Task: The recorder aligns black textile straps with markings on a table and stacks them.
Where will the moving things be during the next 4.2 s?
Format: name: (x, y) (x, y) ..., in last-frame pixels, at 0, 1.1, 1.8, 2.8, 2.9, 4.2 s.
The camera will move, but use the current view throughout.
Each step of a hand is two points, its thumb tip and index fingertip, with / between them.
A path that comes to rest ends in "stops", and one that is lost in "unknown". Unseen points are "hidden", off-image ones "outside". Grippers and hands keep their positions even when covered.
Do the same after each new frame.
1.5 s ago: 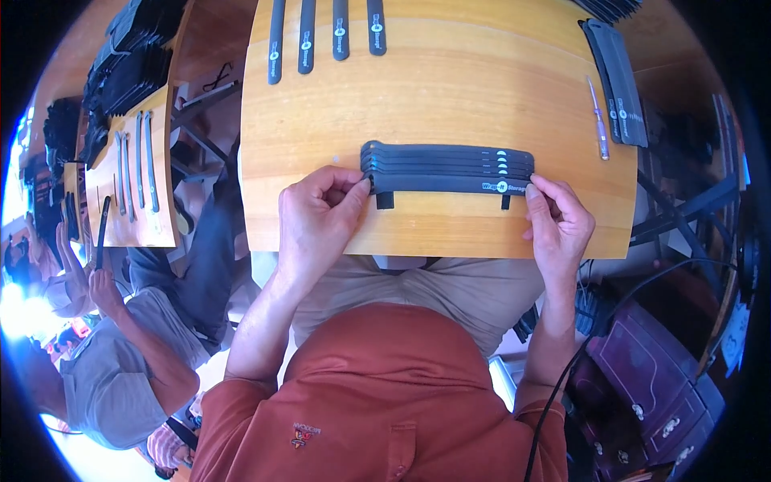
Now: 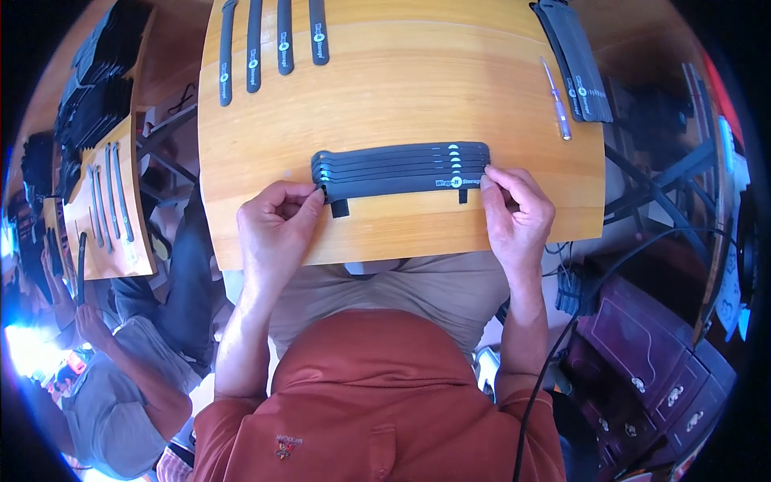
left hand: (317, 195)/(314, 193) (317, 196)/(314, 196) (320, 194)/(316, 196) (321, 193)/(321, 184) (322, 193)/(322, 184) (338, 240)/(331, 185)
right hand: (487, 181)/(487, 171) (486, 179)/(486, 170) (486, 177)/(489, 167) (451, 191)/(455, 168) (428, 197)/(433, 168) (334, 80)/(339, 52)

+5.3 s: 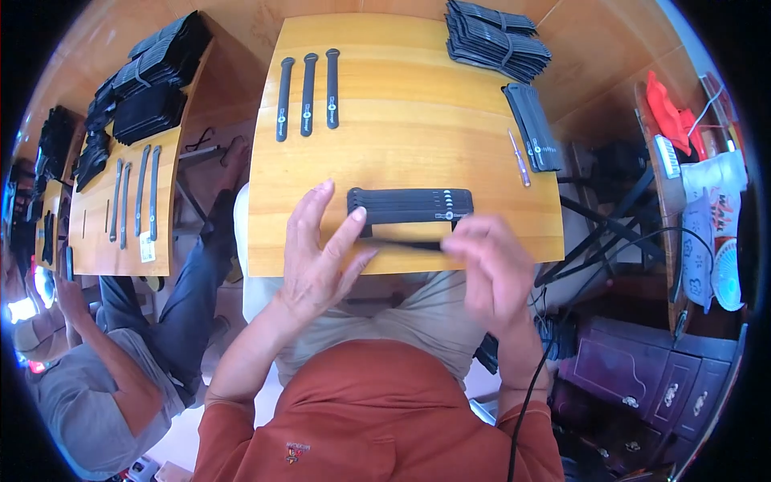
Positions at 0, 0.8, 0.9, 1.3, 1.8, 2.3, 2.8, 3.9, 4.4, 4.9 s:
black strap with logo: (407, 245) (402, 239) (402, 236) (409, 229) stops
left hand: (363, 244)/(359, 207) (350, 250)/(350, 249) (350, 245)/(349, 246) (349, 235)/(349, 232) stops
right hand: (470, 239)/(457, 230) (461, 233)/(460, 229) (461, 232)/(459, 227) (469, 229)/(465, 223) (471, 225)/(469, 217) stops

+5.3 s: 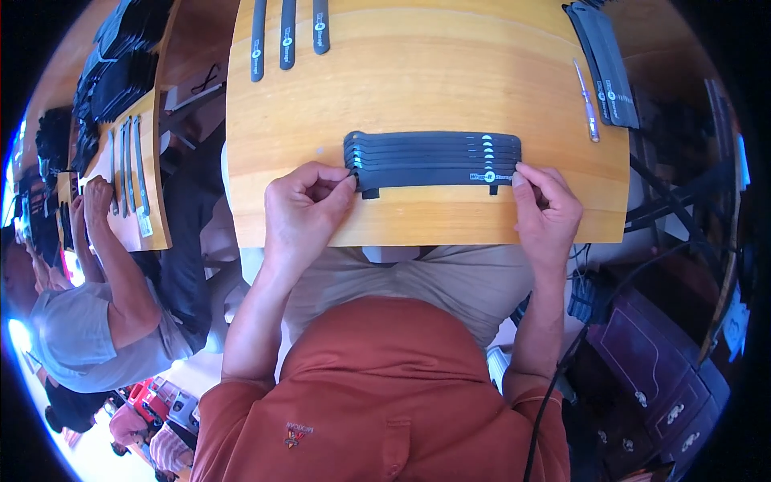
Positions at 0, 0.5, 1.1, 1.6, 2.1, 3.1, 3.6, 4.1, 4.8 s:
black strap with logo: (320, 18) (320, 18) (320, 18) (320, 18) (320, 18) (320, 18) (320, 18) (320, 18) (445, 32)
left hand: (349, 182)/(348, 181) (348, 181)/(346, 181) (347, 179)/(345, 180) (351, 175)/(346, 176) (351, 179)/(350, 170) (373, 223)/(367, 168) (371, 227)/(359, 169) (374, 231)/(363, 171) (367, 228)/(358, 175)
right hand: (517, 178)/(517, 168) (516, 177)/(516, 166) (516, 175)/(517, 167) (517, 174)/(519, 166) (520, 173)/(522, 163) (473, 204)/(496, 172) (473, 170)/(489, 150) (347, 61)/(344, 39) (470, 86)/(468, 80)

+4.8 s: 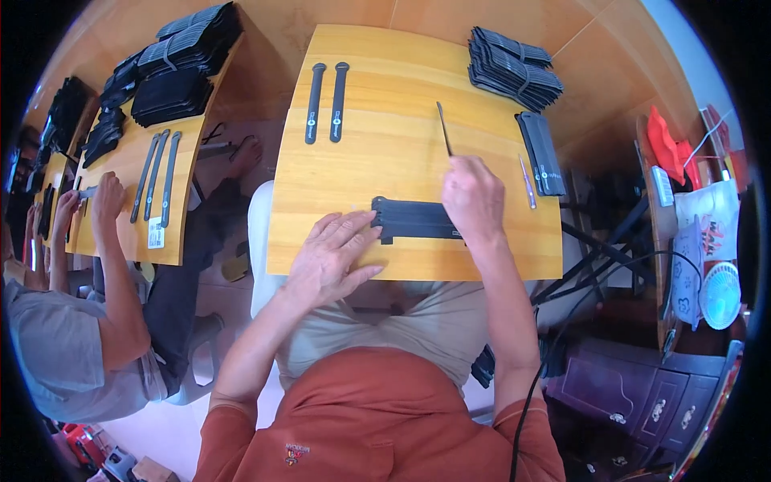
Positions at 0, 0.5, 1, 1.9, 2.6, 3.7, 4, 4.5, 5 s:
black strap with logo: (447, 139) (414, 282) (417, 258) (428, 241) (429, 235) stops
left hand: (375, 271)/(374, 230) (355, 278)/(375, 249) (360, 266)/(362, 258) (366, 242)/(364, 240) stops
right hand: (454, 174)/(453, 170) (451, 304)/(451, 292) (468, 259)/(466, 252) (479, 245)/(478, 239) (482, 240)/(481, 234) stops

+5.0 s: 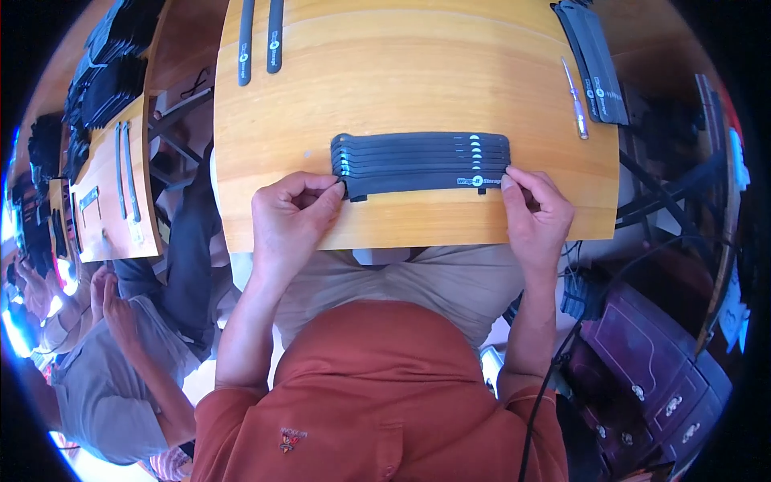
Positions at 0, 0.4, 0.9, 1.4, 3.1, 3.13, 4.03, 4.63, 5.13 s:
black strap with logo: (423, 181) (423, 182) (422, 181) (422, 182) (448, 189) (458, 183) (578, 268) (407, 270) (417, 238)
left hand: (337, 186)/(337, 188) (335, 187)/(336, 188) (333, 187)/(334, 187) (332, 191)/(330, 192) (411, 190)/(413, 171) (412, 190)/(415, 171) (447, 236)/(457, 199) (400, 263)/(423, 247) (367, 238)/(372, 223)
right hand: (508, 181)/(509, 170) (507, 183)/(507, 173) (506, 182)/(507, 175) (504, 183)/(506, 175) (466, 201)/(467, 192) (488, 200)/(491, 190) (597, 298)/(621, 301) (461, 281)/(459, 262) (480, 248)/(480, 231)

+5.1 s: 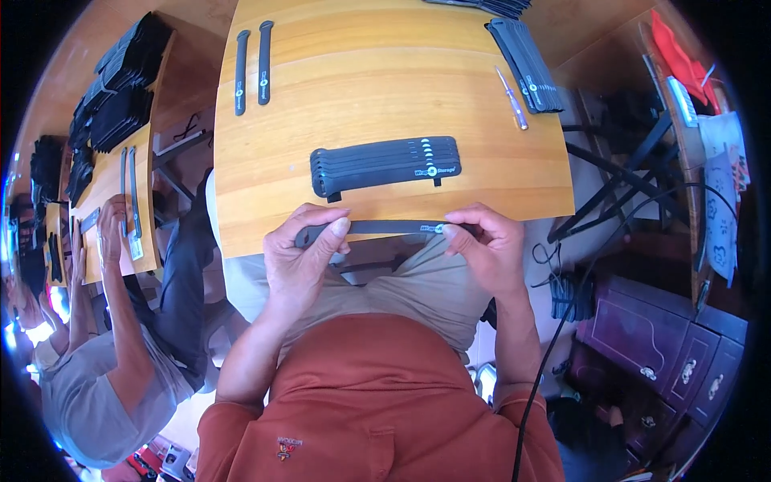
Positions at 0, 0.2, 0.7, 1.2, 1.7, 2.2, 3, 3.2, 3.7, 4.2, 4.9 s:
black strap with logo: (385, 227) (389, 218) (392, 196) (390, 193) stops
left hand: (343, 226)/(346, 215) (333, 224)/(332, 211) (325, 212)/(321, 200) (320, 205)/(317, 197) (319, 196)/(320, 193) stops
right hand: (444, 233)/(442, 218) (457, 212)/(455, 200) (463, 186)/(464, 178) stops

